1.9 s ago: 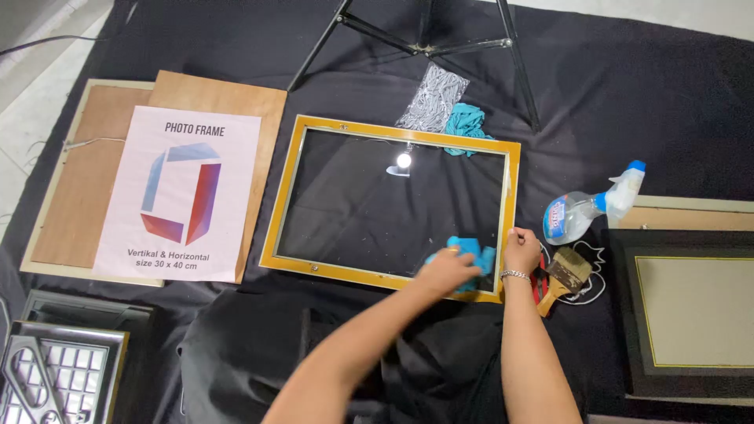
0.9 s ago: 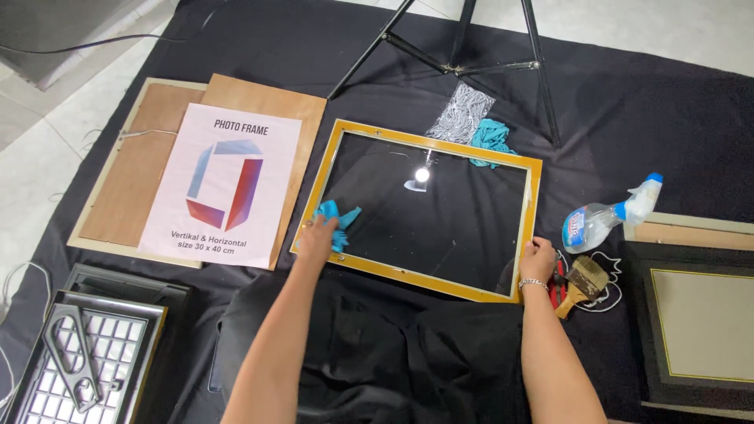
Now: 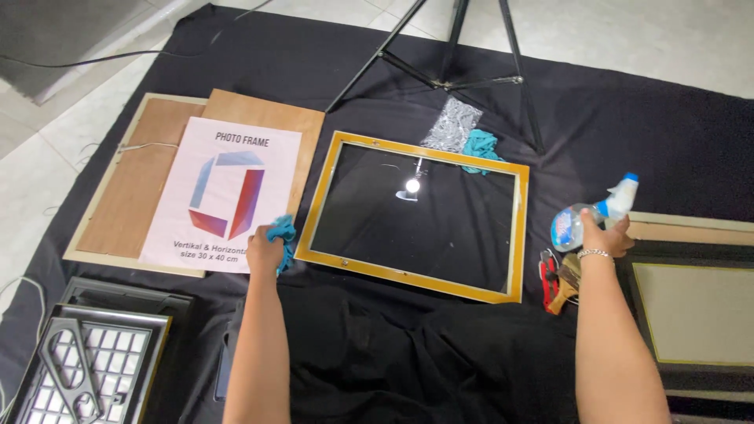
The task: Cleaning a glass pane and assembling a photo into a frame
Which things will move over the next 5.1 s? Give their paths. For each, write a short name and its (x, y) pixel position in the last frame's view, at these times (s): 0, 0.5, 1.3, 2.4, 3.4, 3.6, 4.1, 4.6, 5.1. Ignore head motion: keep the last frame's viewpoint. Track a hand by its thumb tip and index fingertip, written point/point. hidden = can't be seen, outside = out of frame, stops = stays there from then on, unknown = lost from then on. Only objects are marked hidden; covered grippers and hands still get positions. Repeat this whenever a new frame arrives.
turquoise cleaning cloth: (283, 238) (286, 238) (286, 236) (285, 227) (363, 235) (355, 233) (430, 238) (432, 242) (333, 245)
clear spray bottle with blue and white nozzle: (588, 220) (568, 233) (433, 290) (587, 213) (568, 210) stops
left hand: (277, 239)/(273, 229) (285, 241)/(280, 219) (318, 246)/(316, 239) (299, 246)/(281, 226) (350, 240)/(360, 203) (310, 231)/(311, 217) (315, 247)/(314, 228) (311, 247)/(313, 229) (307, 247)/(310, 230)
right hand: (585, 212)/(625, 213) (592, 216)/(600, 199) (417, 238)/(433, 257) (603, 191)/(630, 185) (361, 243)/(357, 211) (349, 248)/(343, 230) (430, 243)/(429, 222) (429, 251)/(432, 230) (341, 258)/(331, 248)

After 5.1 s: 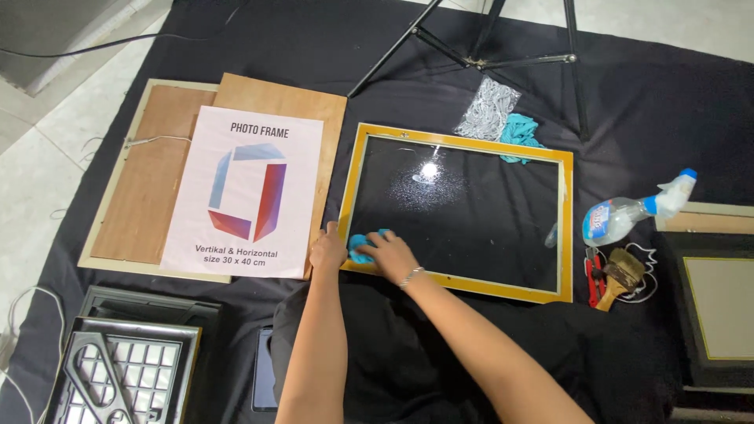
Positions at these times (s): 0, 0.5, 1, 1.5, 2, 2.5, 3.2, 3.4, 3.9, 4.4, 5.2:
turquoise cleaning cloth: (364, 246) (547, 251) (400, 222) (422, 215) (501, 209) (380, 189) (481, 182) (401, 171) (437, 175) (550, 198) (381, 161)
left hand: (335, 247)/(336, 229) (335, 246)/(334, 225) (346, 235)/(337, 232) (344, 235)/(336, 219) (347, 237)/(340, 223) (348, 236)/(339, 224) (348, 237)/(344, 216) stops
right hand: (372, 260)/(362, 250) (549, 258)/(546, 242) (399, 236)/(393, 218) (431, 218)/(419, 206) (487, 210)/(498, 194) (385, 205)/(375, 184) (468, 176)/(476, 162) (384, 176)/(391, 154) (440, 180)/(433, 158) (556, 195)/(566, 176) (378, 169)/(374, 150)

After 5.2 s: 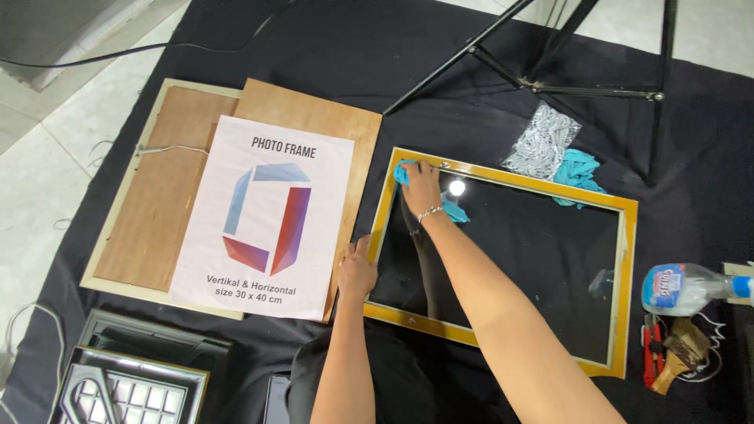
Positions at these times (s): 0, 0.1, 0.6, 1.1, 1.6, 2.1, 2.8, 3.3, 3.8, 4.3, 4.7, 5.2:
turquoise cleaning cloth: (410, 179) (408, 177) (400, 232) (389, 294) (444, 179) (422, 220) (464, 192) (447, 214) (445, 309) (476, 191) (466, 210) (479, 313)
left hand: (373, 263)/(367, 238) (372, 263)/(367, 238) (374, 261)/(369, 236) (372, 263)/(370, 237) (373, 264)/(371, 240) (378, 262)/(367, 239) (383, 251)/(372, 230) (379, 252)/(368, 232) (380, 257)/(368, 236) (379, 258)/(367, 238) (378, 252)/(366, 235) (375, 251)/(362, 228)
right hand: (405, 186)/(403, 166) (405, 183)/(402, 164) (394, 243)/(389, 230) (389, 305)/(386, 303) (457, 184)/(441, 172) (433, 236)/(417, 216) (468, 190)/(456, 184) (452, 229)/(438, 212) (459, 324)/(434, 311) (486, 189)/(468, 182) (477, 227)/(462, 210) (504, 323)/(478, 315)

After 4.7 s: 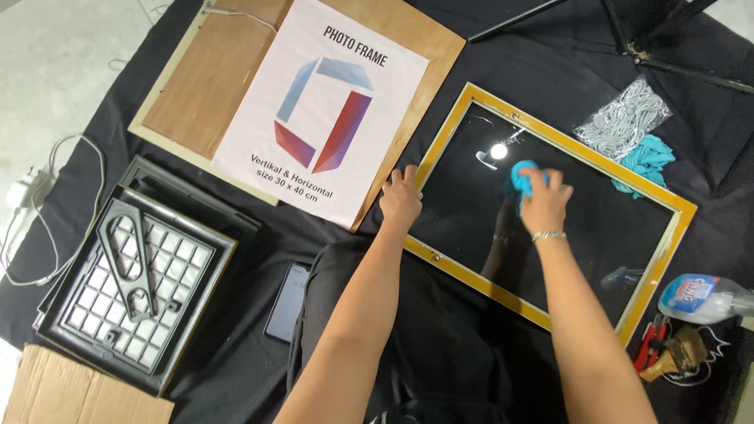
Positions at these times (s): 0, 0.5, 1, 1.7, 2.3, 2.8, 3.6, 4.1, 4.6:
turquoise cleaning cloth: (524, 178) (506, 282) (574, 308) (432, 238) (606, 336) (504, 271) (624, 304) (525, 236) (518, 210)
right hand: (529, 198)/(521, 177) (528, 298)/(505, 284) (581, 317)/(568, 306) (436, 246)/(427, 237) (621, 349)/(607, 340) (500, 275)/(492, 258) (623, 308)/(643, 291) (505, 231)/(527, 213) (521, 221)/(517, 201)

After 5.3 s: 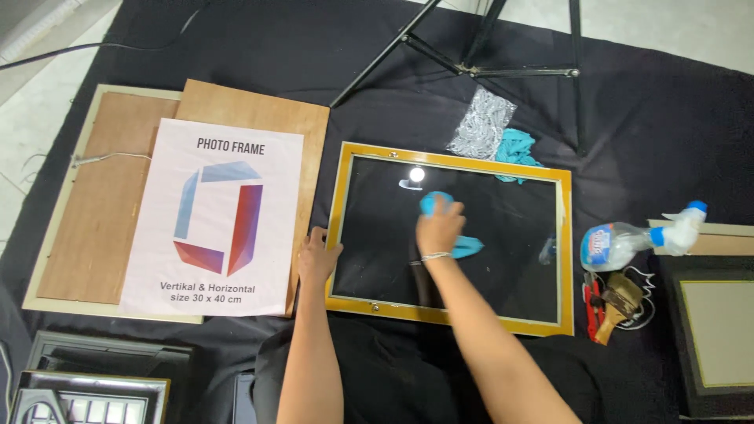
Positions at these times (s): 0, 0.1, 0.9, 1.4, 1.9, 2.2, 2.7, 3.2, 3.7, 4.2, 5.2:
turquoise cleaning cloth: (438, 212) (393, 209) (547, 218) (393, 197) (361, 165) (436, 186) (549, 202) (357, 207) (537, 249) (396, 237) (482, 266)
right hand: (428, 218)/(436, 199) (382, 217)/(387, 195) (547, 218)/(560, 199) (384, 205)/(386, 184) (363, 178)/(357, 161) (438, 190)/(431, 170) (549, 200)/(570, 191) (344, 217)/(350, 193) (535, 256)/(545, 234) (387, 248)/(394, 223) (479, 278)/(482, 261)

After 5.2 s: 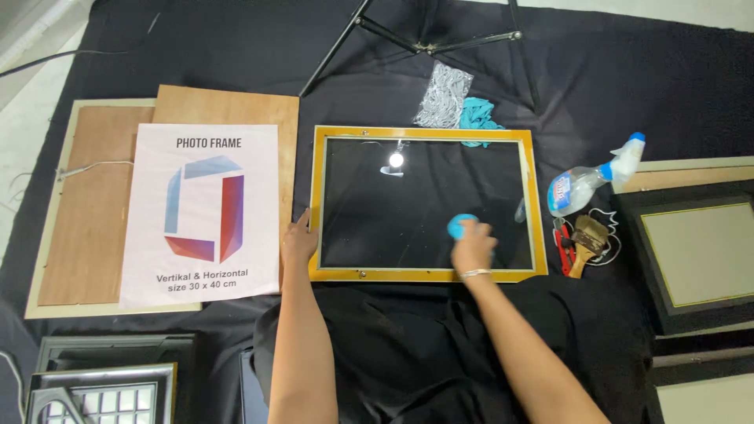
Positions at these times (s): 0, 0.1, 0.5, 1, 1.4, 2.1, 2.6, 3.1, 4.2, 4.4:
turquoise cleaning cloth: (462, 227) (414, 232) (334, 248) (460, 249) (565, 240) (577, 231) stops
wooden-handled paintbrush: (587, 240) (587, 240) (587, 240) (587, 240) (591, 236) (599, 230) (675, 260) hidden hidden (325, 267)
left hand: (316, 227)/(308, 211) (314, 227)/(307, 212) (318, 229)/(306, 213) (314, 232)/(301, 214) (311, 236)/(298, 218) (330, 251)/(314, 238) (327, 247)/(314, 238) (371, 251)/(365, 236) (256, 303)/(239, 294) (244, 280)/(226, 272)
right hand: (463, 242)/(463, 225) (420, 241)/(411, 227) (338, 255)/(326, 249) (476, 258)/(458, 261) (566, 246)/(558, 233) (558, 259)/(596, 244) (682, 222)/(688, 232) (453, 234)/(460, 232) (406, 214)/(411, 212) (321, 251)/(328, 247)

